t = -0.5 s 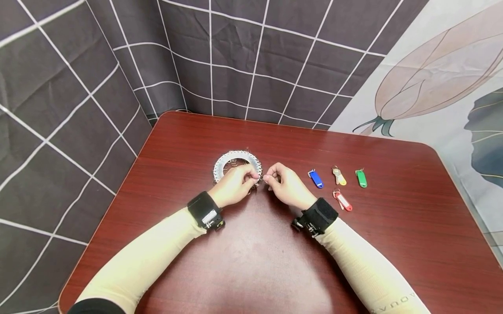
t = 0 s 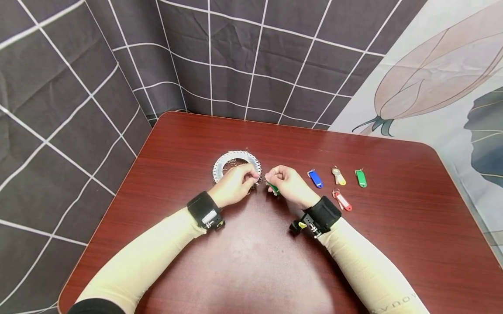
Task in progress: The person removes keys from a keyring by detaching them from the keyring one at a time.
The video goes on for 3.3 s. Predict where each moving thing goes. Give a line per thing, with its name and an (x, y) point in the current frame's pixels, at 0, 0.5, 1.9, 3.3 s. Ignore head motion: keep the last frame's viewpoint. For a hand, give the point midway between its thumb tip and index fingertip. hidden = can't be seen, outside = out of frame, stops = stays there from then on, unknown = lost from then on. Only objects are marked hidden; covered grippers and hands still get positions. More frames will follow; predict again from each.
key with green tag: (273, 186) (271, 185) (314, 181) (356, 195)
right hand: (270, 179) (270, 179) (317, 175) (364, 191)

